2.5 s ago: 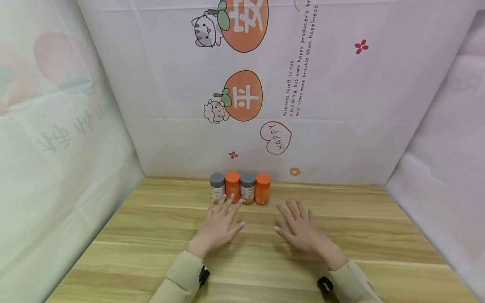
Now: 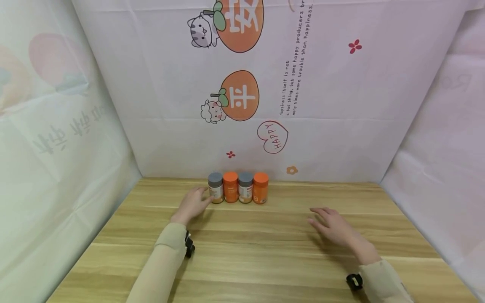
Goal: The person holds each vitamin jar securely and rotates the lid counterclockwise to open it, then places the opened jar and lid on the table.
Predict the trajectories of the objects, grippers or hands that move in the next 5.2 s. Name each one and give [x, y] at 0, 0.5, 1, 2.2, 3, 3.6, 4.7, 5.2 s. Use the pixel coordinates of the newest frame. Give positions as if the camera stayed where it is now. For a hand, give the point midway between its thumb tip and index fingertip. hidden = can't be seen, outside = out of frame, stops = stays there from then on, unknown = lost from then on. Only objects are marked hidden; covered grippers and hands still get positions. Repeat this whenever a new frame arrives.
white-labeled vitamin jar: [216, 191] [216, 191] [216, 190] [216, 191] [213, 194] [213, 193] [225, 197] [232, 198]
gray jar lid: [215, 178] [215, 178] [215, 178] [216, 179] [213, 180] [216, 180] [230, 185] [239, 189]
left hand: [215, 192] [218, 192] [220, 191] [224, 191] [218, 195] [219, 195] [230, 199] [237, 203]
right hand: [315, 214] [323, 214] [329, 213] unknown

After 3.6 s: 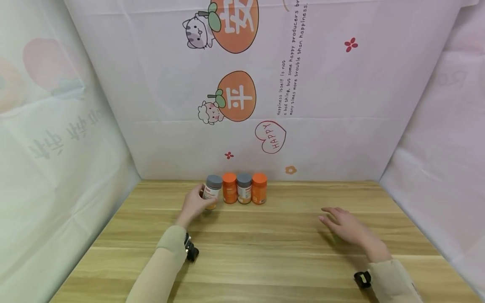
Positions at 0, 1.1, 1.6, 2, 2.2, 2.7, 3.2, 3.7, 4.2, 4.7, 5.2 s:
white-labeled vitamin jar: [211, 194] [223, 198] [230, 199] [235, 200] [237, 201] [243, 204] [248, 205] [252, 207] [256, 209] [258, 213] [258, 216]
gray jar lid: [214, 181] [228, 186] [238, 190] [243, 191] [246, 192] [252, 195] [258, 198] [263, 201] [266, 204] [269, 207] [271, 211]
left hand: [218, 196] [229, 200] [236, 203] [240, 204] [242, 204] [248, 207] [253, 210] [256, 211] [260, 214] [263, 217] [262, 220]
right hand: [326, 212] [310, 210] [304, 209] [302, 208] [299, 208] [293, 207] [287, 205] [281, 204] [276, 202] [271, 202] [269, 208]

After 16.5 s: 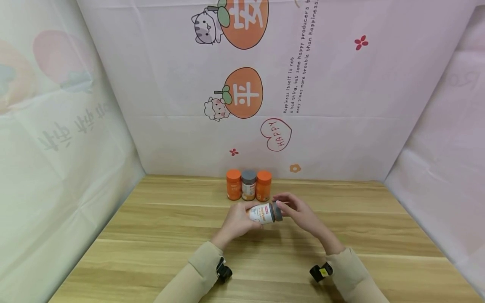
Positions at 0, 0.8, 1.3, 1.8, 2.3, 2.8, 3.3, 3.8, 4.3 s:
right hand: [280, 201] [279, 205] [279, 206] [279, 207] [279, 209] [280, 211] [280, 204] stops

